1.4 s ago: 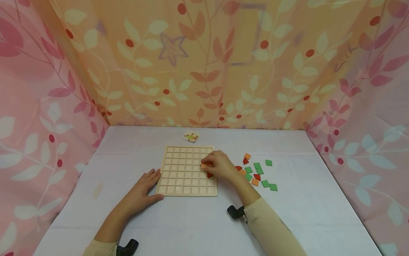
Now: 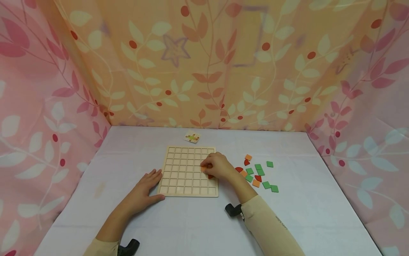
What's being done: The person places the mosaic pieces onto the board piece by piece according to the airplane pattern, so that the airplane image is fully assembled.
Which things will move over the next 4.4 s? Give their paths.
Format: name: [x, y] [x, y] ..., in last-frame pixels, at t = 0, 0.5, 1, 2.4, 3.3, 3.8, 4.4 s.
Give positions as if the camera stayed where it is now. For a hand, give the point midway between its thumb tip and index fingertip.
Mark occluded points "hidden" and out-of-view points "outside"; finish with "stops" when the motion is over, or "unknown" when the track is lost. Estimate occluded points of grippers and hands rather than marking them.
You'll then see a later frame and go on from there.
right hand: [201, 169] [201, 169] [212, 165] [241, 173] stops

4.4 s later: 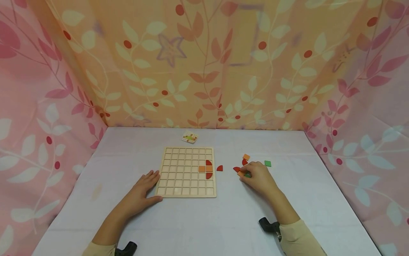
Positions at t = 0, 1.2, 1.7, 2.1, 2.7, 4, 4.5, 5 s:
orange square tile: [241, 174] [240, 174] [238, 172] [234, 170] [220, 167] [202, 173] stops
right hand: [240, 176] [240, 174] [238, 173] [234, 170] [219, 168] [200, 174] stops

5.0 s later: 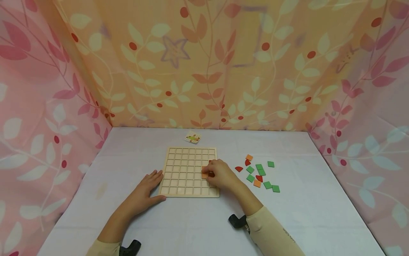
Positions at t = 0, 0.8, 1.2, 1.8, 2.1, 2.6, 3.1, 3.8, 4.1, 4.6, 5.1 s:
right hand: [203, 177] [203, 177] [202, 177] [207, 173] [219, 171] [240, 172] [250, 171] [260, 169] [262, 170] [264, 172] [264, 172]

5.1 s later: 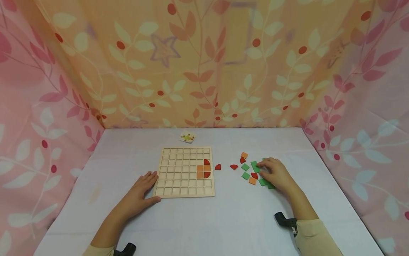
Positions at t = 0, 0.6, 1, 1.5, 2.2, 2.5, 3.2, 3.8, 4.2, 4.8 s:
green square tile: [257, 170] [257, 170] [257, 170] [257, 171] [257, 172] [258, 170] [252, 165] [228, 159] [212, 160] [200, 163]
right hand: [259, 170] [259, 170] [259, 171] [259, 172] [259, 173] [259, 172] [253, 167] [228, 161] [213, 162] [199, 164]

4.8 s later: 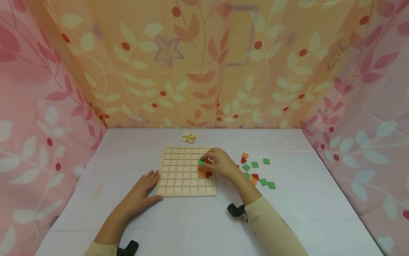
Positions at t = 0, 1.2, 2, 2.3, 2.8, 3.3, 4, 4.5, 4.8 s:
green square tile: [202, 162] [194, 168] stops
right hand: [201, 164] [193, 168] [192, 169] [192, 168] [213, 159] [237, 160] [252, 164] stops

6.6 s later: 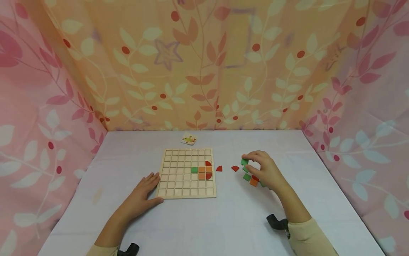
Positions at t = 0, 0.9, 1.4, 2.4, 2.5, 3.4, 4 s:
green square tile: [245, 161] [213, 160] [200, 166] [194, 174] stops
right hand: [244, 162] [211, 161] [198, 167] [191, 175] stops

